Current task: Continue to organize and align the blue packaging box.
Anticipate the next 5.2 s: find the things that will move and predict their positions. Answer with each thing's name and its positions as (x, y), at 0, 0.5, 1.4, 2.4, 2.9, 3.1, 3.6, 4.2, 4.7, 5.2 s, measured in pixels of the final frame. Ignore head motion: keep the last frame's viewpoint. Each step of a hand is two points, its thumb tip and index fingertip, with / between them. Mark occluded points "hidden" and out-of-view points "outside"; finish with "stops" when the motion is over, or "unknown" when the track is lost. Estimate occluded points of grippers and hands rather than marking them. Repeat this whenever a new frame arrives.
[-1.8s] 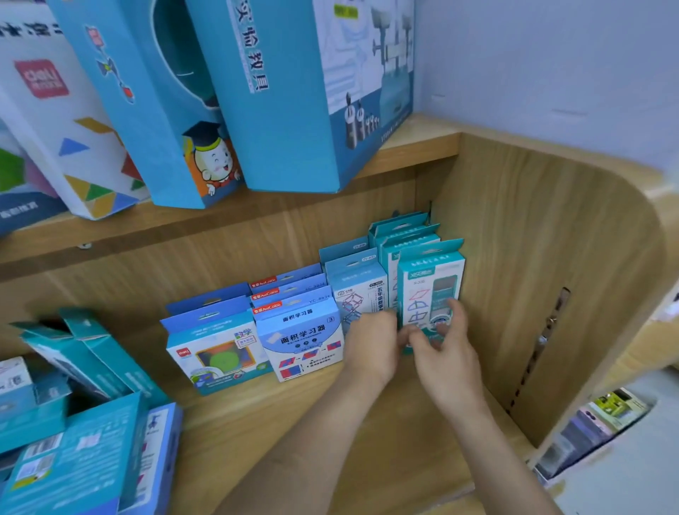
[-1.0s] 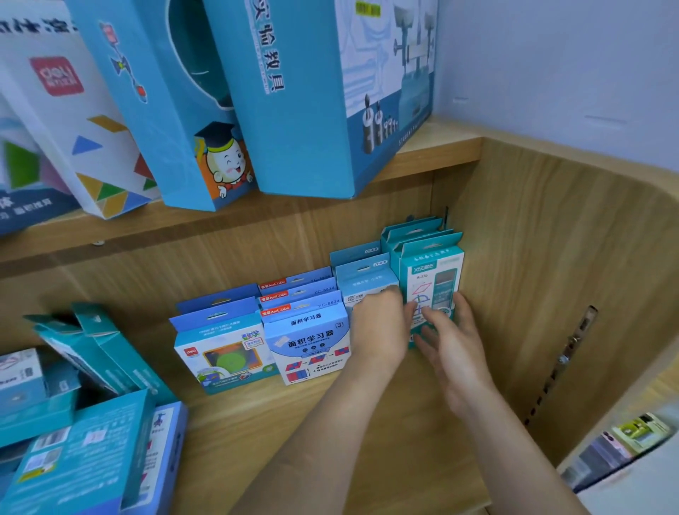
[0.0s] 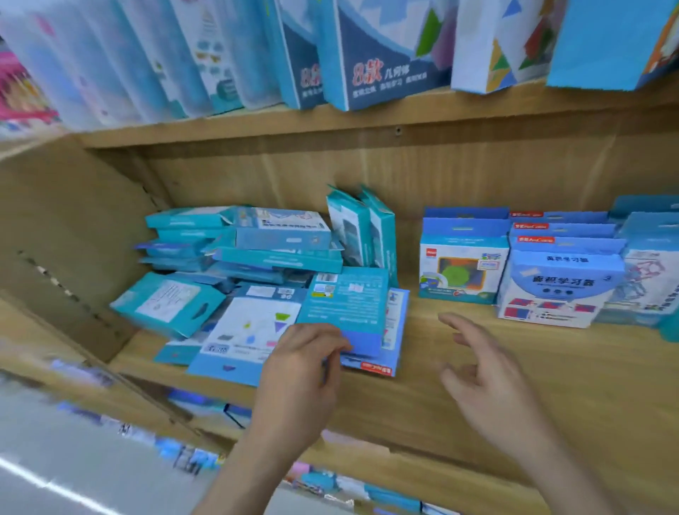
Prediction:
blue box with colorful flat shapes: (249, 331) (248, 328) (257, 305) (550, 363) (570, 363) (571, 359) (553, 346) (458, 310) (441, 300) (499, 293)
teal and white geometry stick box: (381, 234) (381, 234) (381, 234) (381, 234) (381, 234) (381, 234) (381, 234) (381, 234) (382, 247) (402, 276)
teal and white geometry stick box: (350, 228) (350, 228) (350, 228) (350, 228) (350, 228) (350, 228) (350, 228) (350, 228) (359, 246) (356, 273)
teal and purple box with green circle picture: (345, 308) (345, 308) (345, 308) (345, 308) (345, 308) (329, 309) (322, 319) (329, 342) stops
blue and white area-learning box with red label: (390, 334) (390, 334) (390, 334) (390, 334) (383, 354) (380, 363) (354, 387) (375, 375) stops
left hand: (332, 354)/(347, 350) (264, 397)/(272, 331) (196, 277)/(223, 262) (504, 357)/(514, 324) (455, 326)/(472, 300) (425, 322)/(426, 286) (398, 349)/(412, 335) (343, 235)/(403, 189) (356, 232)/(377, 211) (322, 243)/(361, 225)
right hand: (432, 363)/(433, 313) (305, 389)/(302, 339) (291, 274)/(280, 274) (586, 385)/(644, 305) (607, 371)/(672, 300) (606, 365)/(659, 295) (584, 360)/(634, 305) (483, 331)/(505, 279) (444, 300)/(466, 241) (505, 294)/(544, 253)

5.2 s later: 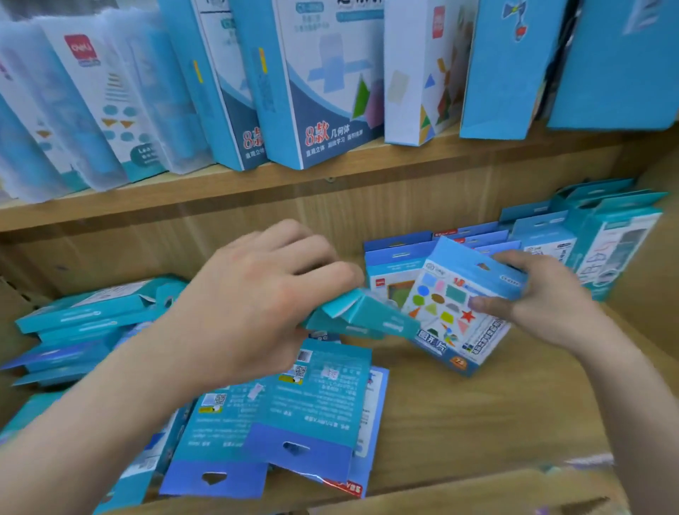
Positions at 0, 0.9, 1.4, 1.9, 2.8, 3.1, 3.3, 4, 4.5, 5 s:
blue box with colorful flat shapes: (462, 306) (447, 288) (331, 259) (335, 287) (338, 287) (322, 265) (332, 282) stops
teal and white geometry stick box: (377, 313) (491, 382) (491, 382) (491, 382) (491, 382) (491, 382) (486, 383) (490, 365) (548, 331) (562, 341)
teal and white geometry stick box: (339, 323) (427, 392) stops
light blue box with wireframe prism pictures: (227, 303) (247, 321) (259, 323) (270, 322) (260, 327) stops
teal and white geometry stick box: hidden (200, 313) (167, 317) (188, 320) stops
left hand: (308, 302)/(349, 277) (356, 314)/(366, 300) (273, 337)/(264, 308) (279, 330)/(265, 310) (314, 293)/(330, 270) (385, 294)/(400, 280) (482, 377)/(473, 342) (473, 368)/(508, 336) (570, 354)/(548, 339) (612, 375)/(577, 350)
right hand: (465, 305)/(480, 264) (473, 295)/(485, 256) (345, 255)/(341, 221) (344, 279)/(338, 235) (398, 275)/(388, 232) (468, 315)/(448, 257) (525, 393)/(487, 310) (545, 378)/(512, 338) (630, 324)/(603, 290) (615, 350)/(617, 297)

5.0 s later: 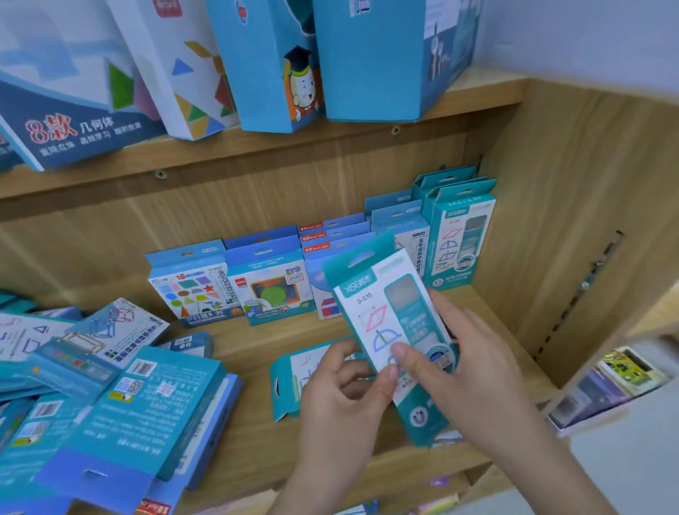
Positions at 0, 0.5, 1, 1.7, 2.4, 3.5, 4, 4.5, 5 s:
teal and white geometry stick box: (398, 331) (478, 274) (468, 253) (469, 232) stops
teal and white geometry stick box: (308, 377) (308, 377) (308, 377) (308, 377) (343, 368) (343, 463) (445, 331) (465, 263) (470, 260)
left hand: (404, 367)/(381, 344) (458, 290)/(445, 270) (449, 277)/(433, 276) (419, 300)/(419, 295) (328, 415)/(307, 343) outside (450, 351)/(433, 330) (466, 274)/(448, 253) (465, 247)/(445, 223)
right hand: (397, 344)/(405, 291) (459, 325)/(504, 258) (454, 285)/(486, 242) (458, 287)/(482, 244) (348, 407)/(333, 349) outside/(348, 482) (513, 402)/(519, 331) (484, 319)/(500, 269) (482, 292)/(507, 230)

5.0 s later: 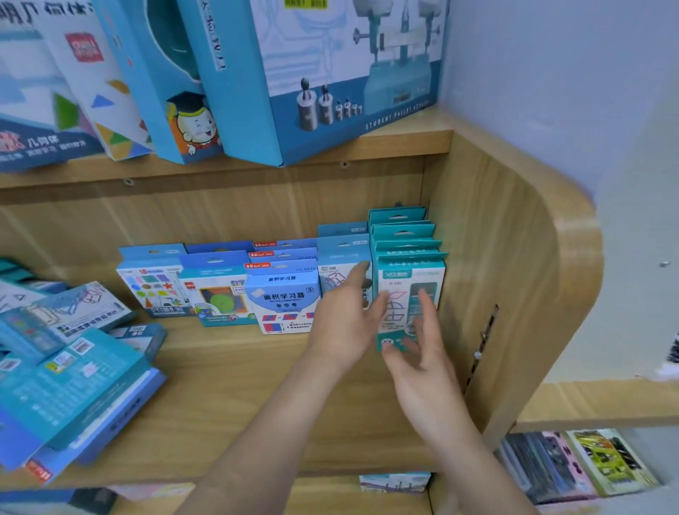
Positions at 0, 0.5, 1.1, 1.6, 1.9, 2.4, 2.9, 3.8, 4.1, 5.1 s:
teal and purple box with green circle picture: (66, 393) (66, 393) (66, 393) (67, 386) (69, 363) (170, 365) (161, 381) (201, 308) (197, 306) (206, 300)
blue and white area-learning box with red label: (111, 419) (111, 419) (111, 419) (111, 419) (111, 419) (105, 466) (111, 463) (101, 404) (128, 403) (146, 361)
left hand: (388, 290)/(376, 261) (371, 268)/(359, 248) (55, 442)/(51, 408) outside/(3, 415) outside outside/(60, 459) (45, 484)/(75, 451) (32, 404)/(50, 387) (68, 397)/(85, 394) (105, 360)/(115, 341)
right hand: (382, 339)/(416, 281) (381, 339)/(393, 281) (205, 391)/(199, 348) outside/(20, 393) (53, 374)/(34, 377) (186, 328)/(171, 329) (136, 385)/(172, 358) (209, 302)/(217, 268) (214, 311)/(189, 264) (151, 357)/(155, 329)

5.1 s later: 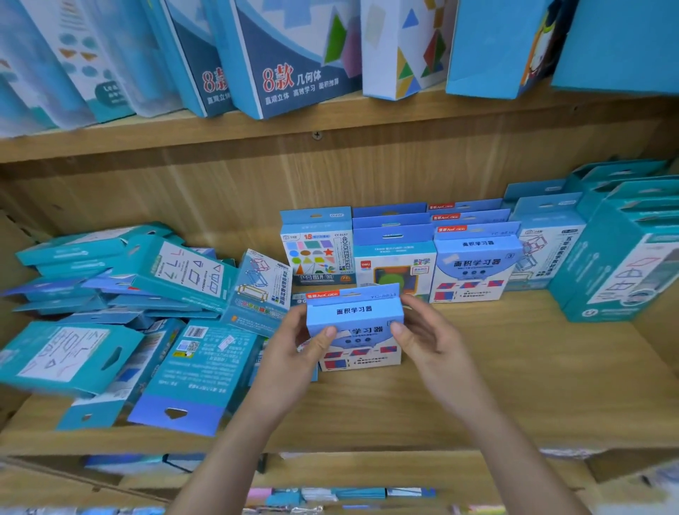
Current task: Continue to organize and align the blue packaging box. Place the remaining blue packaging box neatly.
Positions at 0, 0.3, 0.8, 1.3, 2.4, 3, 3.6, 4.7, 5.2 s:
blue and white area-learning box with red label: (355, 329) (361, 336) (436, 333) (486, 284) (476, 275) (469, 274) stops
light blue box with wireframe prism pictures: (260, 291) (260, 291) (260, 291) (260, 291) (260, 291) (260, 291) (262, 294) (212, 297) (298, 308)
teal and white geometry stick box: (178, 273) (178, 273) (178, 273) (178, 273) (178, 273) (178, 273) (178, 273) (178, 273) (200, 274)
left hand: (334, 328)/(332, 309) (330, 329)/(333, 308) (408, 326)/(414, 302) (463, 285)/(451, 253) (453, 288)/(461, 246) (405, 294)/(406, 282) (179, 371)/(193, 350) (142, 294)/(145, 261) (146, 289)/(168, 258)
right hand: (390, 325)/(392, 296) (393, 326)/(396, 303) (460, 338)/(486, 276) (509, 288)/(524, 249) (504, 282)/(509, 264) (528, 297)/(526, 268) (275, 333)/(268, 299) (143, 363)/(185, 275) (257, 306)/(269, 287)

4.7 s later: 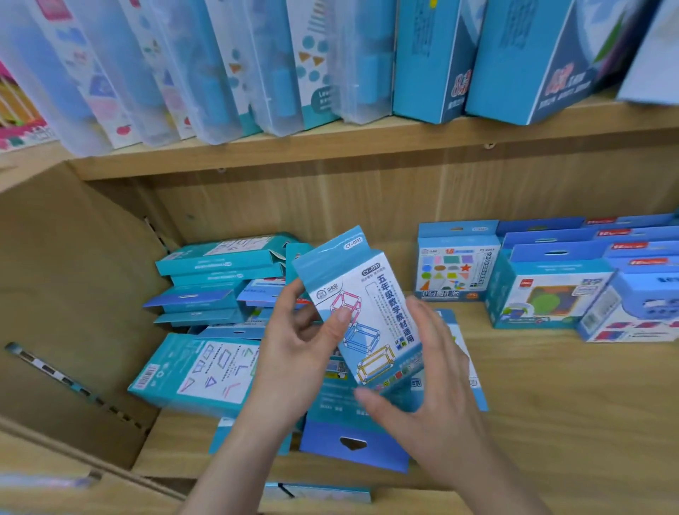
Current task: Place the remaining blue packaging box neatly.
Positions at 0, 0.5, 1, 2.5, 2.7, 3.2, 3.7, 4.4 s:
light blue box with wireframe prism pictures: (361, 313) (444, 327) (466, 321) outside outside outside outside outside
teal and white geometry stick box: (298, 260) (347, 289) (363, 271) (568, 325) (586, 329) (583, 313) stops
left hand: (352, 313)/(328, 275) (314, 305)/(340, 272) (338, 212)/(342, 199) (624, 268)/(594, 248) (630, 274)/(605, 247) outside outside outside
right hand: (358, 390)/(404, 294) (449, 328)/(448, 307) (474, 319)/(515, 267) outside outside outside outside outside

